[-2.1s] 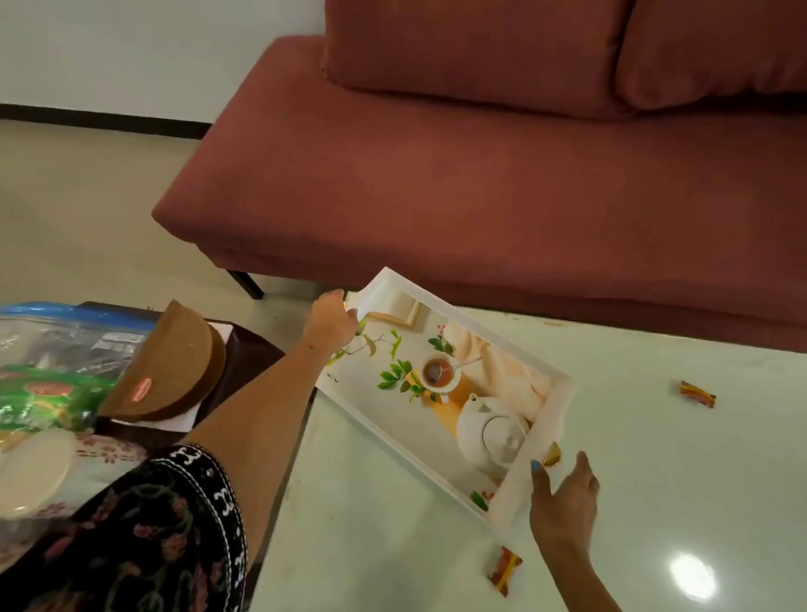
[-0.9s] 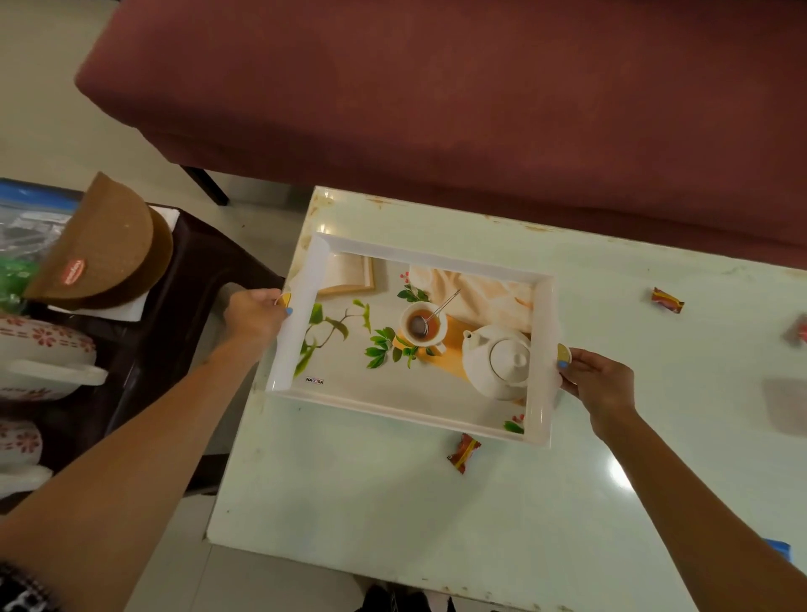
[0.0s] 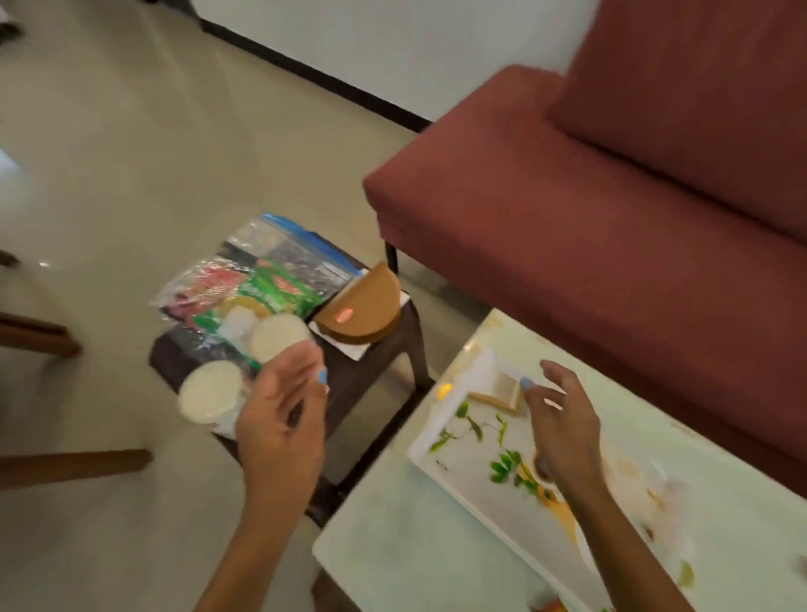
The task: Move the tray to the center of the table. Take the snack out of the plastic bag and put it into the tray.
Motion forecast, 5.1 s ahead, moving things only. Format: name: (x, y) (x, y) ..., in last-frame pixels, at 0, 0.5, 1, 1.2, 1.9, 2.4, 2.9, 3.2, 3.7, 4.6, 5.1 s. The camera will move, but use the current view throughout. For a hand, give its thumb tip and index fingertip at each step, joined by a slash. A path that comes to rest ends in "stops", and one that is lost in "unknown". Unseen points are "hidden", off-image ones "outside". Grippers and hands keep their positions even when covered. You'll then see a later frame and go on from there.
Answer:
clear zip bag with blue seal: (252, 288) (254, 304) (267, 315) (255, 287) (401, 206) (553, 400) (551, 498) (554, 492) (585, 491) (574, 509) (599, 525)
green snack packet: (262, 300) (260, 320) (272, 327) (269, 295) (376, 256) (590, 525) outside outside outside outside outside
black and orange snack packet: (212, 285) (139, 258) (163, 259) (158, 228) outside hidden hidden hidden hidden outside outside
left hand: (300, 372)/(294, 346) (134, 340)/(135, 356) (178, 322)/(173, 325) (166, 306)/(167, 308) (292, 182)/(303, 211) (591, 330)/(580, 348) (681, 527)/(639, 510) (728, 565)/(659, 545) (706, 523)/(683, 534) (565, 519)/(539, 475) (585, 545)/(592, 472)
right hand: (514, 370)/(525, 350) (277, 243)/(299, 231) (292, 241)/(308, 240) (271, 211)/(280, 213) (407, 64)/(390, 63) (699, 374)/(641, 408) (688, 500)/(661, 535) (696, 517)/(668, 528) (707, 532)/(682, 544) outside/(804, 584) outside

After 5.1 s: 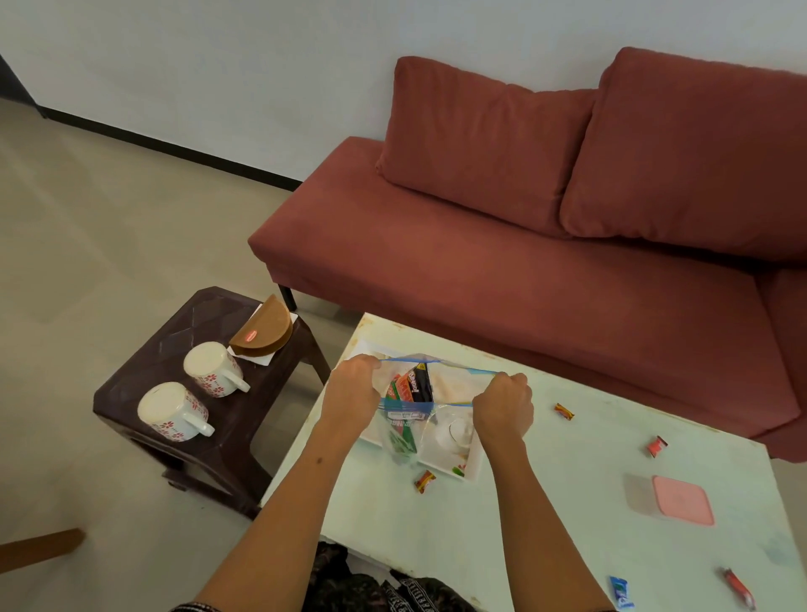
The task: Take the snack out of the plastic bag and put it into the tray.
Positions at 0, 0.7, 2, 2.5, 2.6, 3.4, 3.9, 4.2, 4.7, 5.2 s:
clear zip bag with blue seal: (422, 406) (427, 423) (393, 403) (403, 415) (406, 418) (410, 432) (383, 411) (375, 407) (387, 398) (412, 396)
green snack packet: (401, 435) (376, 459) (469, 419) (487, 446) stops
black and orange snack packet: (411, 386) (418, 401) (376, 412) (388, 424) (391, 424) (399, 413) (479, 361) (473, 374) (477, 391) (481, 398)
left hand: (375, 380)/(378, 356) (385, 378)/(390, 354) (353, 380)/(351, 355) (363, 390)/(365, 363) (363, 390)/(367, 364) (381, 405)/(380, 383) (344, 392)/(345, 376) (336, 389)/(338, 372) (345, 385)/(345, 362) (363, 377)/(366, 356)
right hand: (486, 398)/(493, 386) (389, 421)/(406, 428) (486, 411)/(479, 415) (511, 405)/(512, 397) (503, 370)/(501, 360) (413, 416)/(419, 423) (501, 359)/(511, 348) (489, 371)/(477, 367) (504, 399)/(497, 395) (501, 398)/(500, 396)

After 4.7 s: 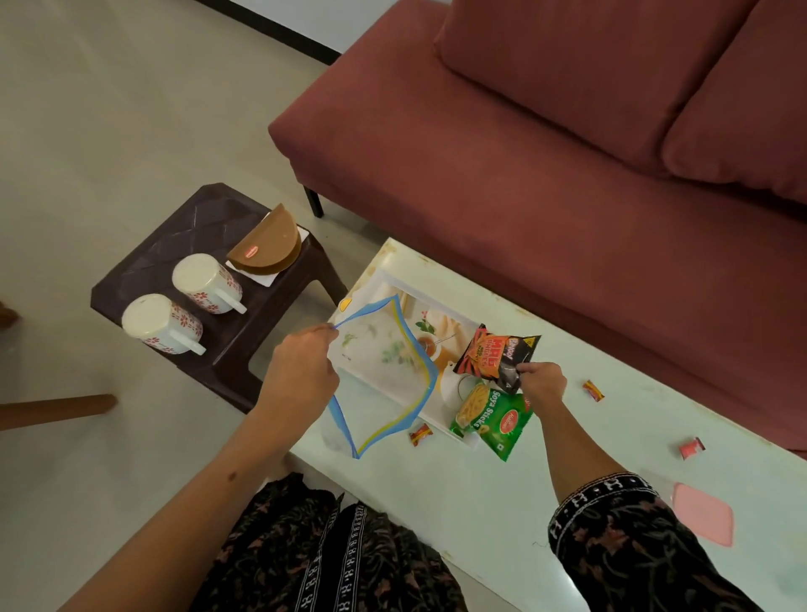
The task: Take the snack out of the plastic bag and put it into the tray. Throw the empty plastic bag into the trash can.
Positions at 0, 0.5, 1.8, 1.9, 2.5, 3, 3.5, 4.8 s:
clear zip bag with blue seal: (378, 372) (410, 375) (380, 451) (385, 482) outside outside outside outside
left hand: (329, 351)/(336, 318) (352, 345)/(361, 316) (366, 456)/(340, 410) (367, 488)/(338, 435) outside outside outside outside
right hand: (526, 377)/(519, 369) (521, 382)/(521, 377) (365, 469)/(363, 487) (348, 511)/(349, 510) outside outside outside outside

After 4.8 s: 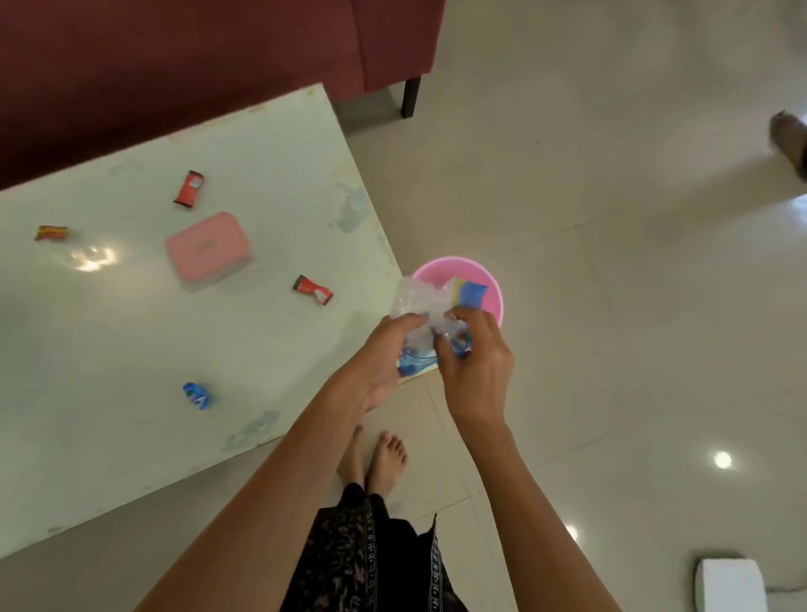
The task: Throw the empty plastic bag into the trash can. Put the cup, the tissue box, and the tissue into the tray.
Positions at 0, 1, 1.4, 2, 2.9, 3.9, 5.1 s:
clear zip bag with blue seal: (431, 321) (468, 310) (468, 310) (468, 310) hidden hidden hidden
left hand: (428, 314)/(432, 317) (346, 304)/(343, 294) (226, 265)/(203, 260) outside outside outside outside
right hand: (442, 332)/(454, 311) (445, 281)/(444, 271) (348, 234)/(363, 217) outside outside outside outside

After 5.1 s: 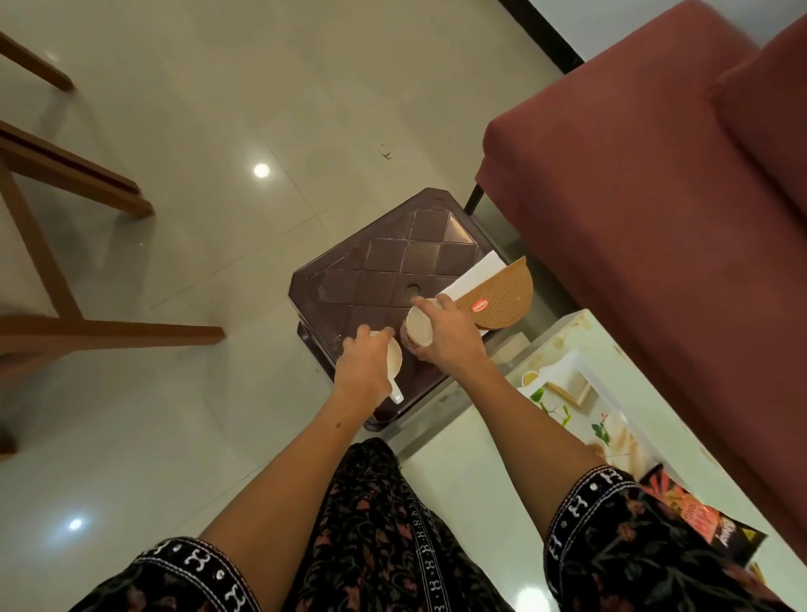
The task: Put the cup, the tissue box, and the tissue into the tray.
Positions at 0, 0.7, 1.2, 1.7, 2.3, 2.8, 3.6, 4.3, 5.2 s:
white mug with red flowers: (425, 328) (520, 407) (618, 466) (620, 463) stops
white mug with red flowers: (381, 361) (475, 435) (586, 495) (600, 497) (606, 509) (605, 505) stops
brown semicircular tissue holder: (497, 297) (497, 297) (497, 297) (497, 297) (497, 297) (497, 297) (500, 301) (565, 413) (555, 428)
left hand: (386, 387)/(387, 328) (492, 480)/(492, 412) (601, 537)/(594, 471) (612, 531)/(606, 474) (613, 536)/(588, 463) (503, 386)/(482, 363) (504, 334)/(493, 294) (570, 418)/(570, 410) (545, 427)/(543, 409)
right hand: (416, 355)/(416, 300) (523, 450)/(528, 385) (628, 507)/(626, 443) (630, 496)/(625, 442) (626, 502)/(630, 440) (540, 365)/(548, 360) (512, 306)/(512, 309) (597, 417)/(578, 426) (571, 450)/(585, 440)

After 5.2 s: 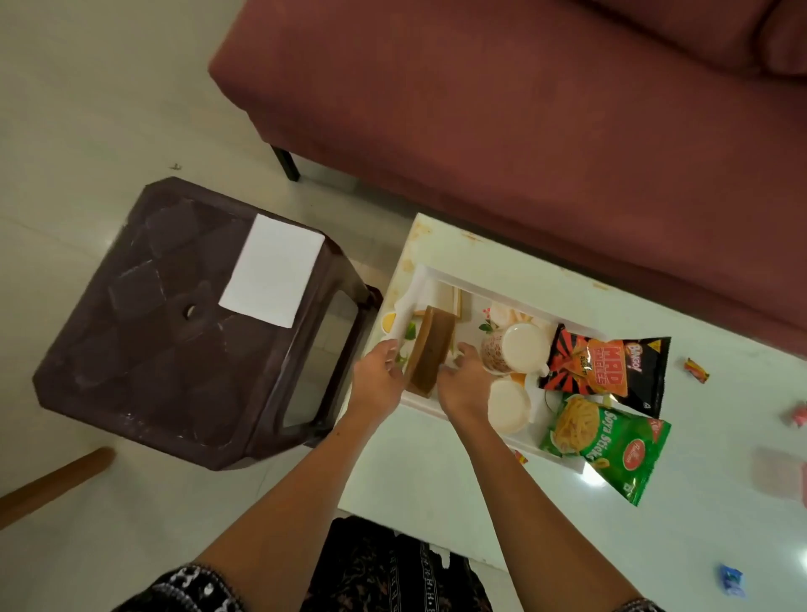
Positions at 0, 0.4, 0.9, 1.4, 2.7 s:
white paper tissue: (272, 270) (272, 270) (283, 267) (349, 300) (427, 348)
left hand: (399, 363)/(396, 343) (257, 293)/(247, 285) (259, 286)/(231, 277) (312, 320)/(319, 315) (407, 386)/(404, 377)
right hand: (442, 367)/(456, 345) (324, 301)/(335, 292) (279, 291)/(310, 273) (344, 319)/(354, 318) (433, 396)/(429, 382)

